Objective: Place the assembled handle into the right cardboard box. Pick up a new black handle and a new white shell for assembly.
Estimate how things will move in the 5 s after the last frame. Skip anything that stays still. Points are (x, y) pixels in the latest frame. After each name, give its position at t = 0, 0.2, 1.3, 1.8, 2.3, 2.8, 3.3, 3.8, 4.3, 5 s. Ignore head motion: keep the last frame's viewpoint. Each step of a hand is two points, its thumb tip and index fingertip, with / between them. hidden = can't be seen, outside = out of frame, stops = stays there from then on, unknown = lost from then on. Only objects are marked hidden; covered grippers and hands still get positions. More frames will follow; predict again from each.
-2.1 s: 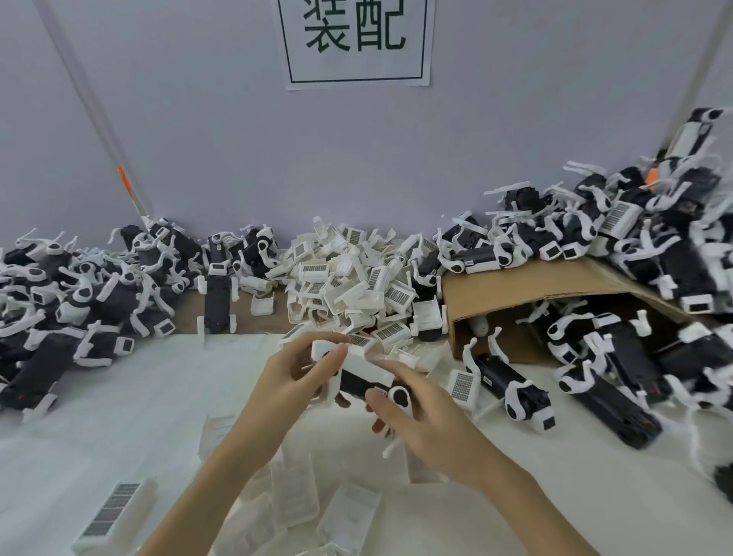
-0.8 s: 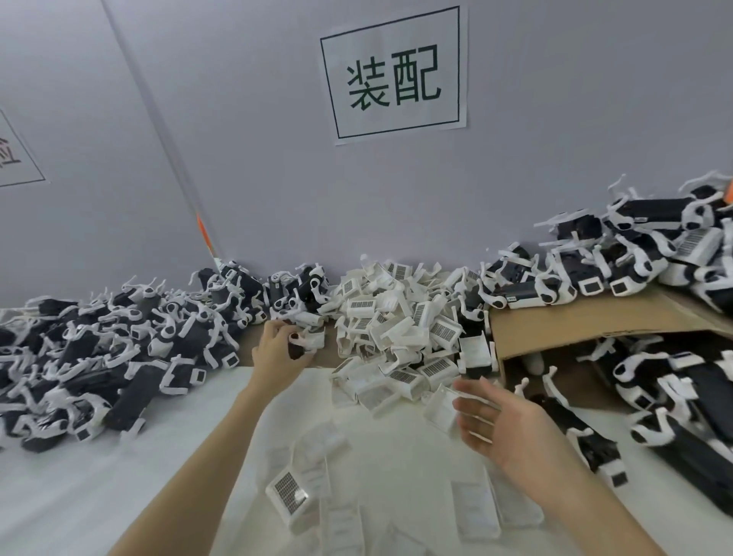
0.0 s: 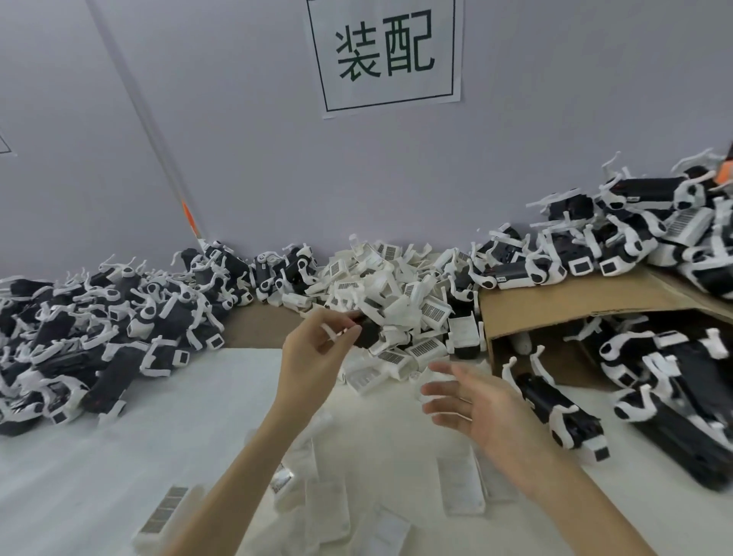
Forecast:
black handle with white legs: (360, 330) (431, 363) (407, 382) (411, 382) (405, 384) (379, 390) (408, 385) (403, 390) (378, 394) (359, 414)
left hand: (355, 332)/(354, 331) (392, 366)/(389, 366) (396, 380)/(368, 325) (409, 410)/(404, 343) (382, 353)/(396, 363) (362, 340)/(368, 380) (353, 337)/(398, 365) (386, 347)/(401, 360) (378, 362)/(380, 351) (327, 337)/(344, 365)
right hand: (452, 363)/(427, 366) (464, 342)/(424, 360) (434, 394)/(431, 341) (463, 349)/(417, 373) (437, 364)/(421, 372) (409, 391)/(399, 362) (405, 402)/(404, 374) (435, 408)/(409, 357) (401, 420)/(420, 342) (418, 387)/(410, 360)

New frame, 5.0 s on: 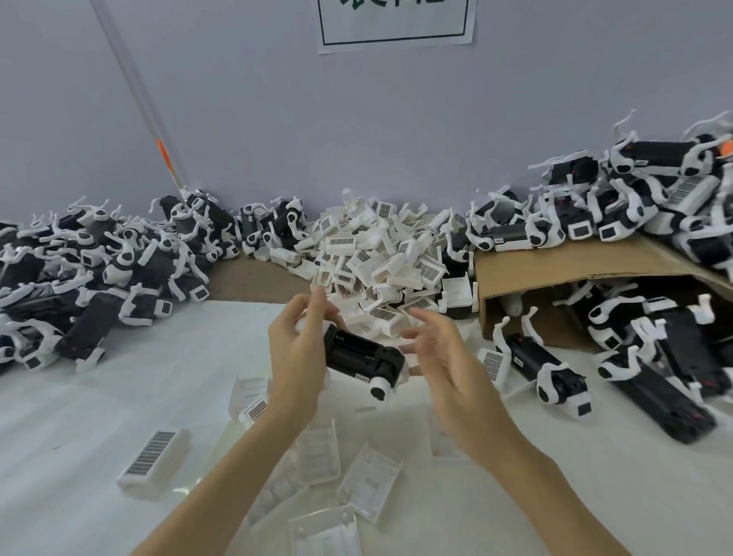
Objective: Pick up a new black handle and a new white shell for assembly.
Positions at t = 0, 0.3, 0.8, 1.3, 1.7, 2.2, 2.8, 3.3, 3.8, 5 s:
black handle with white legs: (361, 358) (350, 355) (359, 360) (368, 363) (382, 375) (384, 357) (386, 376) (387, 366) (397, 363) (390, 366)
white shell with barcode label: (448, 438) (448, 438) (437, 380) (453, 361) (411, 360) (392, 360) (388, 362) (390, 349) (406, 350) (396, 355)
left hand: (322, 287)/(338, 317) (315, 295)/(328, 327) (326, 300)/(336, 334) (327, 294)/(346, 333) (367, 298)/(390, 331) (382, 304)/(397, 326) (359, 297)/(375, 344) (370, 295)/(372, 319) (387, 376)/(390, 329) (386, 383)/(384, 340)
right hand: (415, 340)/(406, 314) (408, 376)/(446, 357) (424, 350)/(429, 369) (442, 321)/(452, 330) (386, 349)/(399, 339) (376, 368)/(394, 291) (358, 384)/(376, 316) (385, 380)/(390, 336) (387, 380)/(398, 345) (390, 374)/(390, 348)

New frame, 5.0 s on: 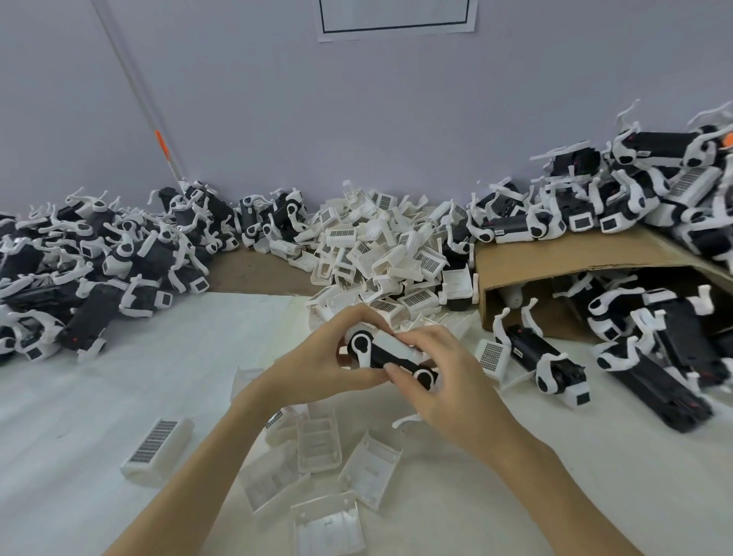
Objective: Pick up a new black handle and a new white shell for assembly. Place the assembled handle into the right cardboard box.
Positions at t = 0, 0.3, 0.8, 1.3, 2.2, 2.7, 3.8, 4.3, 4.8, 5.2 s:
black handle with white legs: (391, 357) (389, 359) (393, 356) (408, 337) (393, 354) (404, 350) (592, 86) (580, 127) stops
white shell with barcode label: (396, 345) (394, 347) (396, 346) (416, 332) (405, 352) (416, 339) hidden hidden hidden hidden
left hand: (386, 373)/(384, 331) (387, 371)/(380, 335) (395, 365)/(384, 331) (407, 343)/(385, 288) (409, 316)/(376, 327) (375, 295)/(385, 330) (317, 281)/(348, 311) (342, 302)/(344, 322) (230, 288)/(215, 286) (224, 286)/(206, 287)
right hand: (391, 364)/(390, 338) (387, 374)/(387, 327) (391, 373)/(387, 330) (402, 357)/(414, 333) (374, 372)/(375, 329) (387, 365)/(382, 339) (620, 112)/(593, 130) (436, 318)/(419, 323) (432, 322)/(419, 324) (432, 324)/(418, 327)

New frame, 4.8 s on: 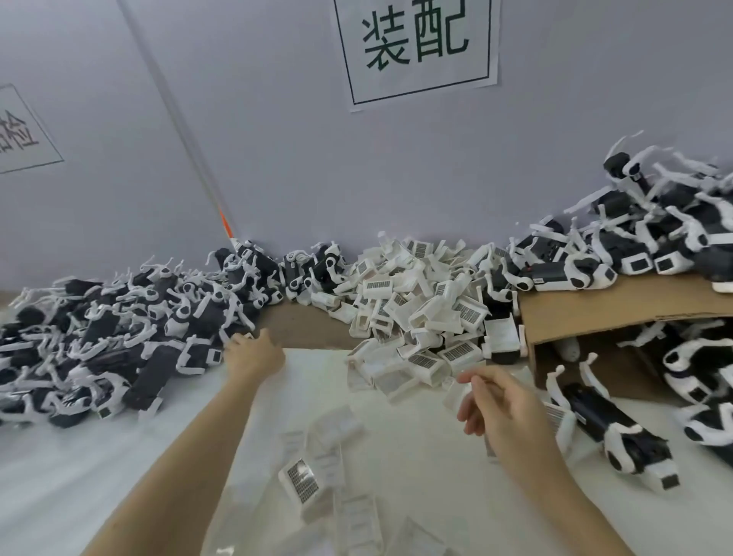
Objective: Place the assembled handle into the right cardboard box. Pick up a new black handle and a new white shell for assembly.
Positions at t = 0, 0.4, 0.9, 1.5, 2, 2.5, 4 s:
black handle with white legs: hidden hidden (303, 324) (433, 356) (461, 374) (431, 376) (417, 385)
left hand: (273, 344)/(259, 342) (268, 342)/(252, 343) (305, 331)/(309, 325) (382, 360)/(390, 355) (419, 402)/(411, 359) (420, 412)/(400, 354) (354, 344)/(395, 355)
right hand: (475, 383)/(460, 386) (474, 385)/(459, 390) (474, 386)/(458, 392) (482, 364)/(466, 357) (502, 351)/(464, 381) (500, 353)/(469, 396) (430, 417)/(448, 354)

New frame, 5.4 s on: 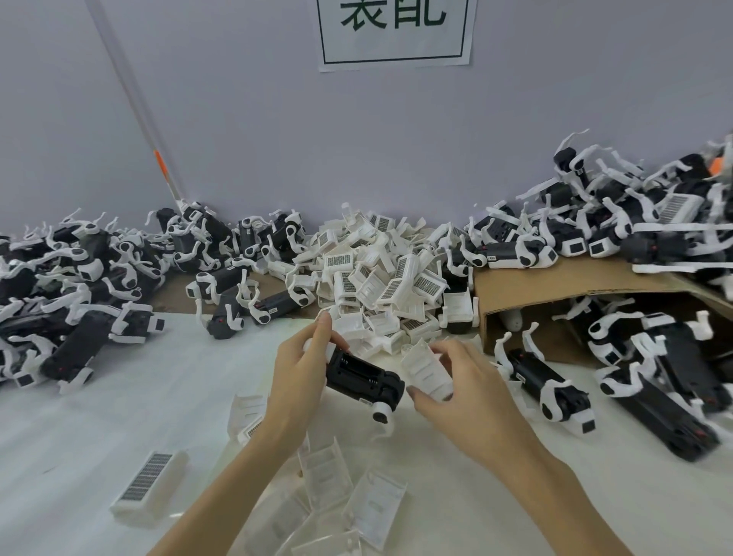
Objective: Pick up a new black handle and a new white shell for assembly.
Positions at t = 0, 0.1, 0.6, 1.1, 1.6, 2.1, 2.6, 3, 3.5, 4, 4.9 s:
black handle with white legs: (364, 379) (365, 379) (377, 385) (383, 382) (378, 382) (395, 358) (394, 364) (386, 367) (388, 384) (367, 352) (402, 360)
white shell with barcode label: (427, 371) (420, 360) (413, 366) (384, 370) (383, 381) (397, 374) (397, 377) (394, 374) (388, 374) (363, 341) (403, 373)
left hand: (322, 310)/(344, 351) (323, 309)/(346, 351) (345, 312)/(365, 350) (356, 317)/(368, 352) (375, 347)/(372, 347) (388, 365)/(375, 328) (389, 357)/(381, 338) (384, 356)/(380, 347) (378, 334)/(378, 355) (335, 297)/(362, 327) (395, 346)/(362, 300)
right hand: (410, 386)/(423, 346) (406, 380)/(412, 335) (423, 342)/(414, 336) (371, 395)/(380, 354) (365, 407)/(381, 371) (391, 375)/(394, 352) (391, 380)/(391, 355) (383, 385)/(388, 364) (403, 353)/(392, 365) (393, 367)/(390, 348) (434, 335)/(426, 330)

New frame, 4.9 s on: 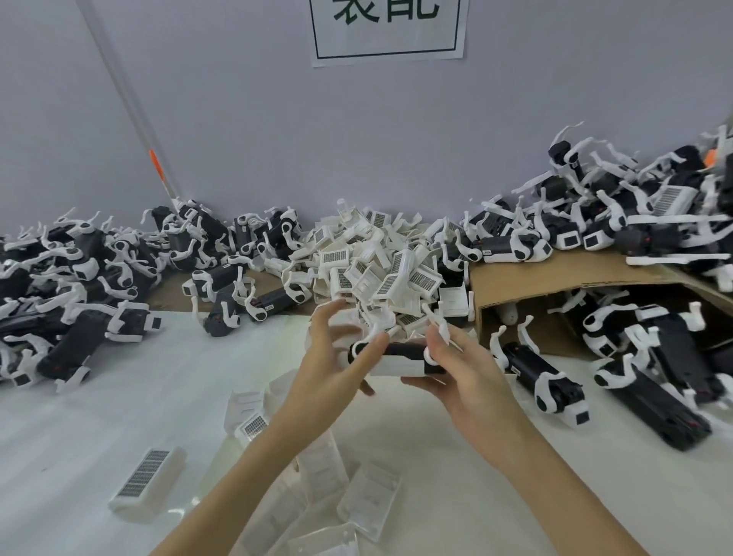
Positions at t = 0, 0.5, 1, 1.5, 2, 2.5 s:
black handle with white legs: (397, 354) (399, 363) (402, 347) (393, 378) (366, 365) (425, 284)
white shell with barcode label: (397, 367) (392, 368) (386, 369) (379, 370) (368, 364) (423, 279)
left hand: (389, 340)/(357, 295) (411, 395)/(395, 300) (355, 320)/(379, 312) (411, 371)/(405, 307) (358, 330)/(351, 343) (293, 298)/(316, 289)
right hand: (428, 329)/(421, 324) (428, 334)/(394, 346) (430, 330)/(420, 318) (418, 330)/(385, 363) (427, 335)/(396, 377) (427, 297)/(436, 279)

